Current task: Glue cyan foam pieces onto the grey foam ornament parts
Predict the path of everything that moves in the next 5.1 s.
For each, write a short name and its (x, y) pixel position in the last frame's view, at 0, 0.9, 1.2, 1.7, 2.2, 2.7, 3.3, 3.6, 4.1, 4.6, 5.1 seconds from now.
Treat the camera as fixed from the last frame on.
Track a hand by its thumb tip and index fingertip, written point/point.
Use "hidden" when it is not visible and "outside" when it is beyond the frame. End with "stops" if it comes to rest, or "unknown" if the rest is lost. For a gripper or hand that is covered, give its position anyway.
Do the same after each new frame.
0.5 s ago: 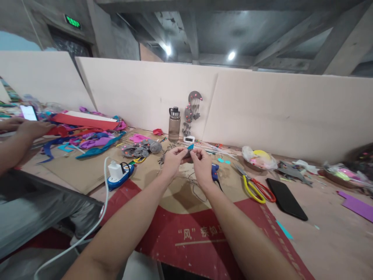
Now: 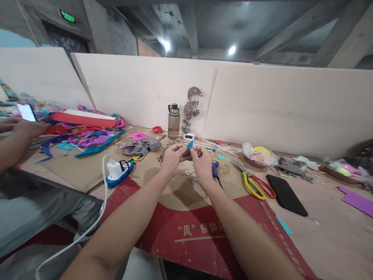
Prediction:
left hand: (189, 147)/(186, 148) (190, 149)/(187, 150) (190, 148)/(187, 149) (190, 148)/(188, 149) (190, 149)/(187, 150) (188, 148)/(186, 150) (193, 154)/(193, 145) (193, 153)/(192, 146) (192, 150)/(189, 151) stops

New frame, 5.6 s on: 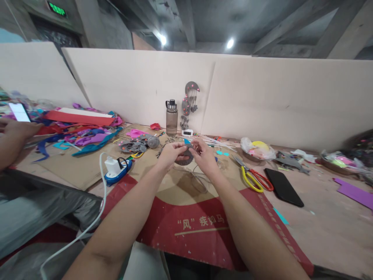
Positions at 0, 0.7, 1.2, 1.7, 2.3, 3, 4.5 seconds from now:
grey crescent ornament with cyan tip and trailing string: (188, 152) (188, 154) (188, 154) (188, 153) (188, 153) (189, 152) (178, 148)
left hand: (191, 147)/(189, 148) (191, 148)/(187, 150) (191, 148)/(187, 150) (190, 148)/(187, 150) (191, 149)/(187, 150) (191, 147)/(190, 148) (178, 141)/(176, 143)
right hand: (191, 150)/(190, 144) (191, 150)/(191, 148) (190, 150)/(192, 147) (190, 151)/(192, 146) (190, 150)/(192, 148) (191, 150)/(193, 147) (197, 147)/(199, 150)

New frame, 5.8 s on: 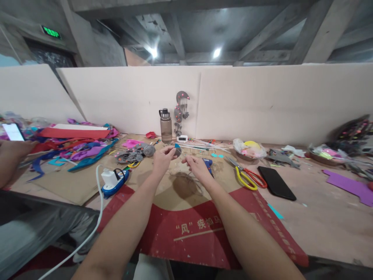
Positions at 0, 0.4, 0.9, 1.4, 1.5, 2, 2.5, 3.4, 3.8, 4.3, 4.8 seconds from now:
blue hot glue gun: (208, 164) (203, 163) (203, 145) (193, 151) (192, 151) (190, 152) (192, 151) (205, 162) stops
left hand: (177, 148)/(177, 148) (175, 147)/(174, 148) (175, 147)/(174, 149) (176, 149)/(176, 151) (177, 149)/(176, 151) (177, 150)/(177, 151) (176, 148)/(175, 151) (177, 152)/(179, 150) (180, 151)/(182, 151) stops
right hand: (187, 156)/(184, 162) (203, 162)/(206, 166) (201, 157)/(199, 152) (191, 162)/(189, 158) (191, 162)/(189, 158) (190, 162)/(188, 158) (192, 161)/(190, 157) (178, 155)/(185, 151) (186, 151)/(186, 153) stops

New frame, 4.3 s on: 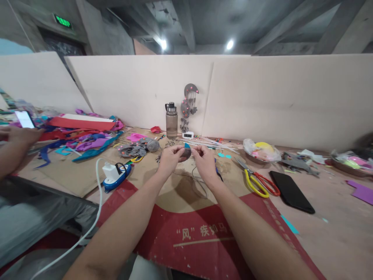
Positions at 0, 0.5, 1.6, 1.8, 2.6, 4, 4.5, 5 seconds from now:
grey crescent ornament with cyan tip and trailing string: (186, 152) (187, 152) (189, 155) (190, 155) (187, 150) (166, 143) (168, 142) (185, 155)
blue hot glue gun: (216, 165) (216, 165) (216, 165) (216, 165) (216, 165) (216, 165) (216, 165) (217, 146)
left hand: (188, 149)/(187, 149) (188, 149)/(188, 150) (190, 150)/(188, 152) (190, 151)/(189, 152) (189, 148)/(190, 148) (158, 139)/(157, 140) (159, 136)/(158, 139) (184, 144)/(183, 147)
right hand: (193, 150)/(192, 152) (194, 149)/(194, 151) (192, 150)/(197, 154) (193, 151)/(196, 153) (189, 148)/(196, 147) (185, 151)/(185, 154) (208, 157)/(211, 162) (213, 157)/(214, 151)

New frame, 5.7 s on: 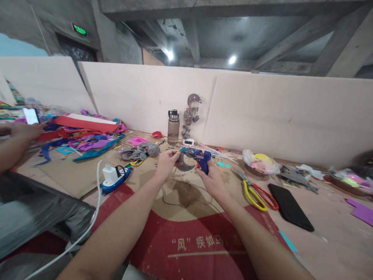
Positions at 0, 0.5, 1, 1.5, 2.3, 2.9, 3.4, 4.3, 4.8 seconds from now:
blue hot glue gun: (201, 157) (202, 157) (211, 157) (217, 172) stops
right hand: (198, 168)/(197, 163) (199, 168)/(198, 161) (206, 167)/(207, 162) (187, 163)/(194, 157) (191, 157)/(191, 159) (192, 156)/(192, 158) (194, 155)/(192, 157) (193, 157)/(193, 161) (193, 157)/(193, 160)

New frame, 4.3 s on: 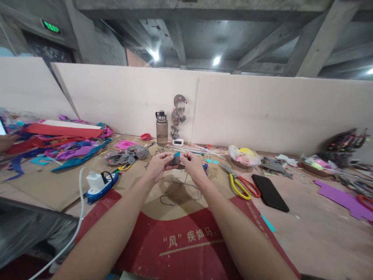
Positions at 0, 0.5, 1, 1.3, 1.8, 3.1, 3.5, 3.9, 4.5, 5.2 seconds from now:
grey crescent ornament with cyan tip and trailing string: (175, 159) (177, 160) (178, 162) (179, 160) (175, 160) (176, 162) (169, 156) (149, 145) (155, 149) (171, 160)
blue hot glue gun: (205, 167) (205, 167) (205, 167) (205, 167) (205, 167) (205, 167) (205, 167) (205, 167) (205, 167) (202, 159)
left hand: (176, 156)/(174, 157) (175, 156)/(170, 157) (177, 157)/(172, 157) (181, 162)/(175, 157) (179, 160)/(173, 156) (179, 157)/(177, 158) (168, 150)/(165, 153) (139, 142)/(136, 143) (150, 143)/(148, 147) (171, 154)/(169, 157)
right hand: (181, 157)/(181, 160) (181, 156)/(181, 160) (181, 156)/(181, 159) (181, 156)/(180, 159) (177, 158)/(175, 159) (180, 159)/(178, 159) (173, 165)/(172, 163) (165, 181)/(166, 185) (168, 204)/(172, 213) (202, 170)/(201, 168)

